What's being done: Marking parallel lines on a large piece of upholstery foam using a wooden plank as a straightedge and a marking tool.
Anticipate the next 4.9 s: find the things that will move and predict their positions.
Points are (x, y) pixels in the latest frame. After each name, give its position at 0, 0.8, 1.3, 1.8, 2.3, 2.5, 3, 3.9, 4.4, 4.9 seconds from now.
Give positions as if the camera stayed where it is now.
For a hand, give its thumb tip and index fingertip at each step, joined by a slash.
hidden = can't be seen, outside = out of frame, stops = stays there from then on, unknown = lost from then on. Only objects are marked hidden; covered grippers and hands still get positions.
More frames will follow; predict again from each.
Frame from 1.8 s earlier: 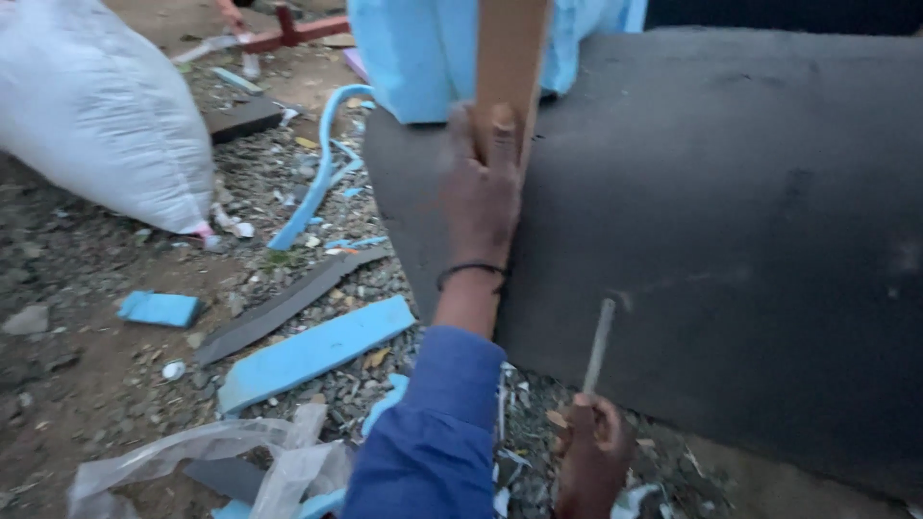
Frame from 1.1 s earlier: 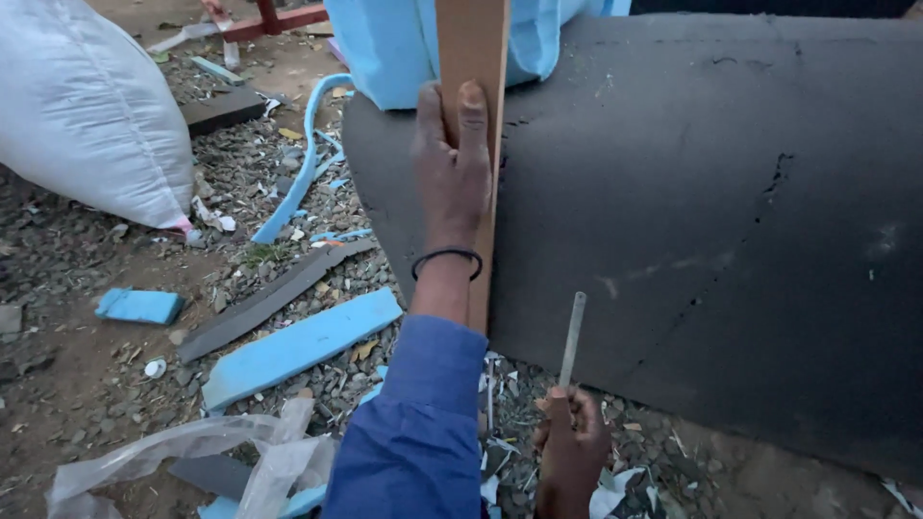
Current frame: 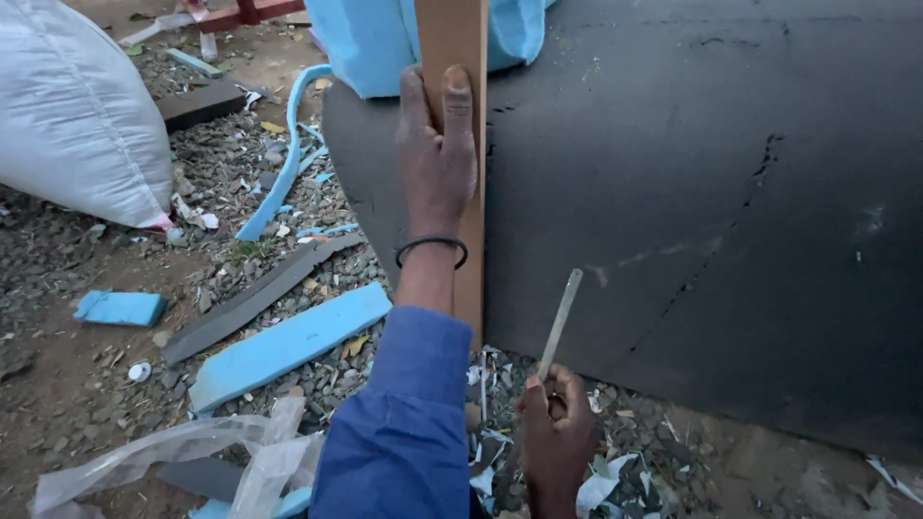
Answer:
wooden plank: (451, 48) (448, 46) (447, 43) (440, 50) (469, 119) (475, 133) (471, 135) (460, 55) (454, 40) (447, 48)
long metal blade: (547, 360) (499, 285) (484, 235) (476, 261) (481, 389) (481, 399) (474, 403) (483, 288) (485, 226) (486, 203)
left hand: (456, 86)/(438, 73) (456, 86)/(451, 80) (457, 84)/(450, 90) (452, 86)/(451, 96) (451, 96)/(427, 54) (452, 98)/(412, 49) (450, 98)/(429, 55) (455, 87)/(451, 73) (458, 89)/(458, 85) (460, 100)/(448, 70)
right hand: (536, 379)/(538, 371) (494, 309)/(504, 290) (485, 248)/(490, 228) (474, 280)/(477, 264) (466, 409)/(482, 392) (482, 411)/(483, 408) (476, 375)/(475, 375) (488, 299)/(489, 287) (477, 257)/(492, 224) (485, 218)/(491, 201)

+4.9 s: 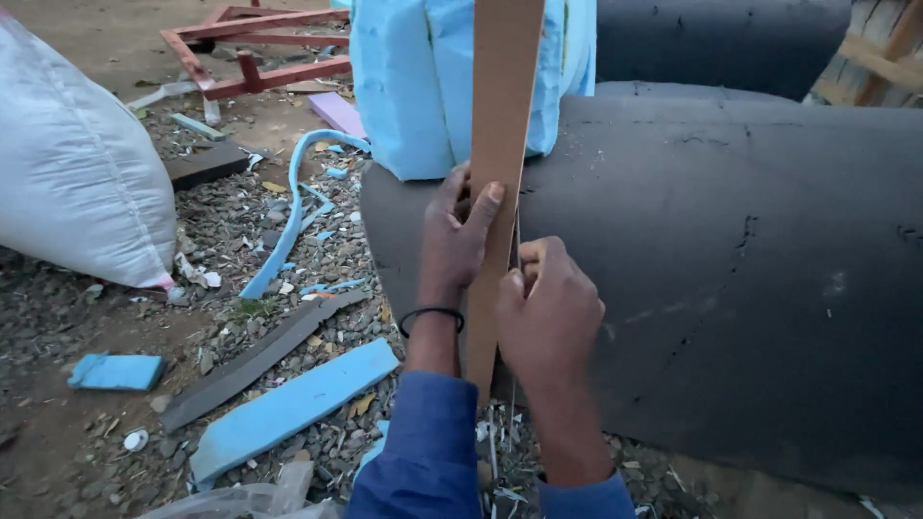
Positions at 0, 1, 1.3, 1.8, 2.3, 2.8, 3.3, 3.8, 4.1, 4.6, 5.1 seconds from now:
wooden plank: (499, 151) (507, 146) (506, 143) (632, 140) (627, 113) (628, 50) (617, 117) stops
long metal blade: (518, 267) (521, 357) (732, 364) (866, 298) outside outside (921, 292) (867, 216) (867, 142) (847, 85) (844, 103)
left hand: (496, 183)/(481, 157) (496, 186)/(493, 173) (499, 180)/(494, 179) (605, 201)/(575, 232) (612, 221)/(550, 189) (645, 204)/(572, 149) (732, 181)/(726, 150) (727, 183)/(728, 147) (729, 184)/(732, 149) stops
right hand: (517, 279)/(521, 265) (530, 382)/(532, 372) (731, 390)/(738, 352) outside/(862, 306) (874, 255)/(841, 244) (857, 223)/(831, 206) (828, 201)/(806, 184) (780, 152)/(777, 141) (770, 118)/(758, 115) (759, 88)/(758, 118) (766, 104)/(759, 123)

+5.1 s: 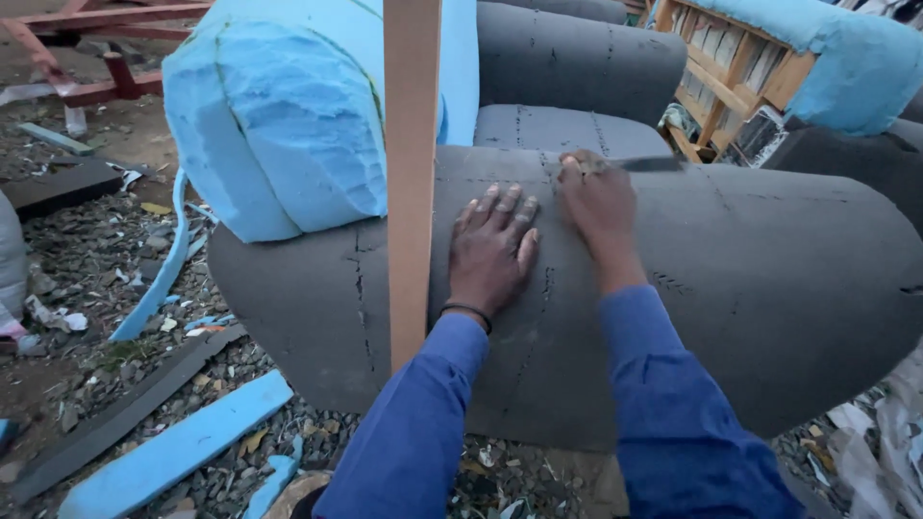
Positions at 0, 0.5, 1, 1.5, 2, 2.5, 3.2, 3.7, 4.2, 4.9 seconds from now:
long metal blade: (620, 166) (616, 210) (615, 255) (605, 319) (608, 295) (598, 360) (613, 465) (903, 394) (828, 224) (843, 253)
left hand: (536, 232)/(537, 202) (533, 233)/(534, 202) (532, 231)/(534, 201) (532, 232)/(533, 201) (534, 232)/(534, 201) (533, 231)/(534, 199) (519, 233)/(526, 202) (649, 249)/(619, 209) (669, 269)/(646, 212) (674, 269)/(643, 210)
right hand: (565, 164)/(566, 176) (560, 175)/(572, 189) (563, 220)/(571, 202) (563, 246)/(560, 228) (568, 233)/(563, 217) (565, 283)/(562, 258) (594, 401)/(578, 382) (813, 300)/(797, 279) (759, 196)/(743, 188) (757, 222)/(746, 215)

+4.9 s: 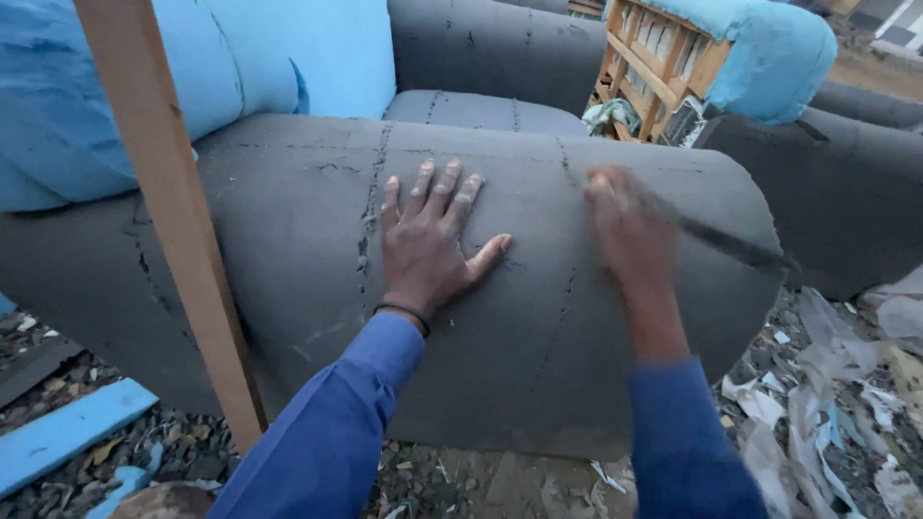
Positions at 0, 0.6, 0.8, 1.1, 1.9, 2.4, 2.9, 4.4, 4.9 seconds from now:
long metal blade: (681, 225) (696, 354) (679, 297) (655, 383) (626, 386) (607, 404) (587, 465) hidden hidden
left hand: (509, 245)/(478, 181) (508, 242)/(476, 180) (508, 241)/(476, 179) (507, 242)/(475, 180) (507, 236)/(474, 172) (508, 237)/(475, 174) (508, 238)/(479, 177) (499, 260)/(477, 191) (515, 264)/(468, 276)
right hand: (597, 193)/(593, 187) (612, 257)/(603, 239) (599, 227)/(602, 215) (601, 290)/(594, 274) (600, 297)/(596, 266) (595, 337)/(591, 305) (581, 387)/(576, 350) unknown

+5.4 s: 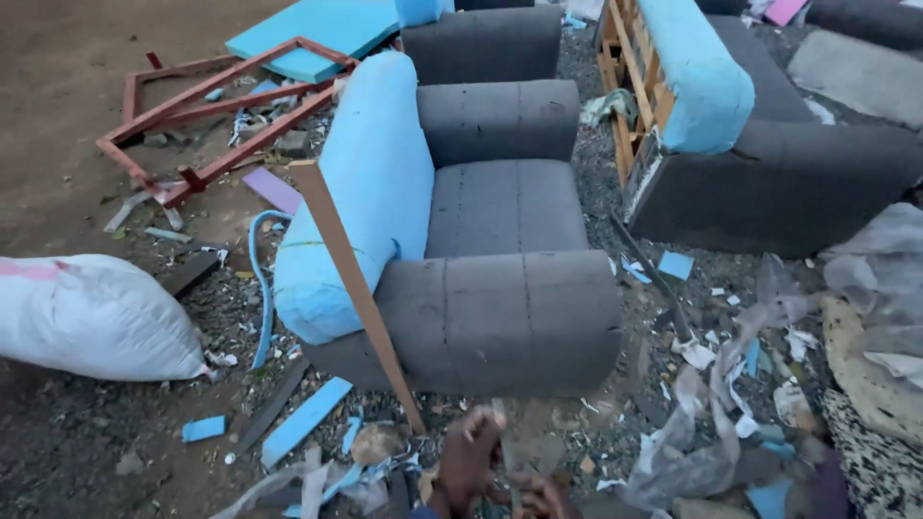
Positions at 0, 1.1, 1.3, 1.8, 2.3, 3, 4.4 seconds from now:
long metal blade: hidden (750, 316) (745, 262) (730, 119) (712, 93) (667, 11) outside
left hand: (501, 414)/(497, 438) (668, 270)/(673, 283) (646, 230)/(654, 241) (681, 99)/(687, 118) (706, 19)/(711, 33) outside outside

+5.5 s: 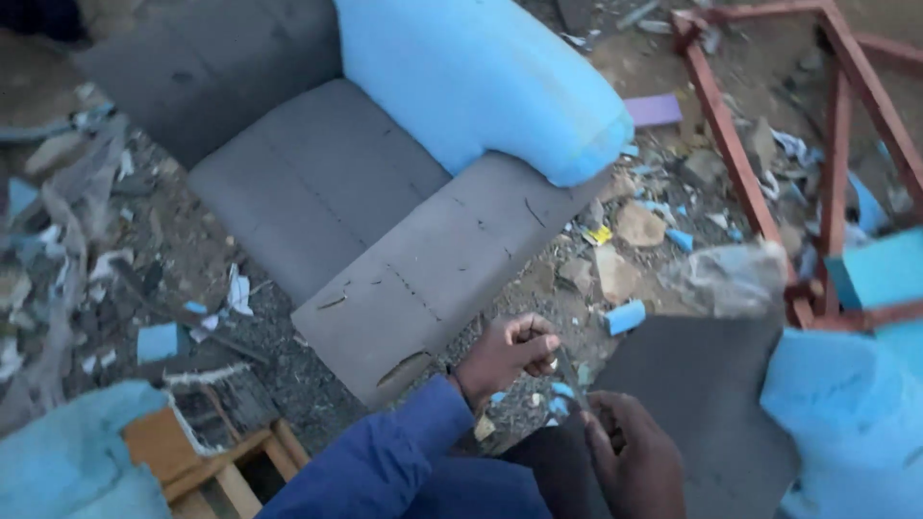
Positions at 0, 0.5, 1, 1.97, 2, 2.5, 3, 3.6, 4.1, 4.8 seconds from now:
long metal blade: (594, 418) (589, 267) (552, 243) (523, 261) (523, 261) (537, 264) (548, 272) (514, 227) (526, 238) (525, 238)
left hand: (555, 341)/(553, 346) (539, 235)/(541, 236) (481, 241)/(459, 240) (485, 252)/(454, 237) (485, 251)/(454, 237) (485, 250)/(453, 237) (485, 252)/(454, 238) (466, 224)/(445, 211) stops
right hand: (587, 420)/(591, 405) (598, 281)/(594, 267) (548, 252)/(554, 256) (526, 264)/(532, 265) (530, 264)/(533, 266) (541, 277)/(541, 277) (551, 286)/(553, 288) (485, 212)/(474, 204) (499, 233)/(488, 225) (493, 227)/(480, 216)

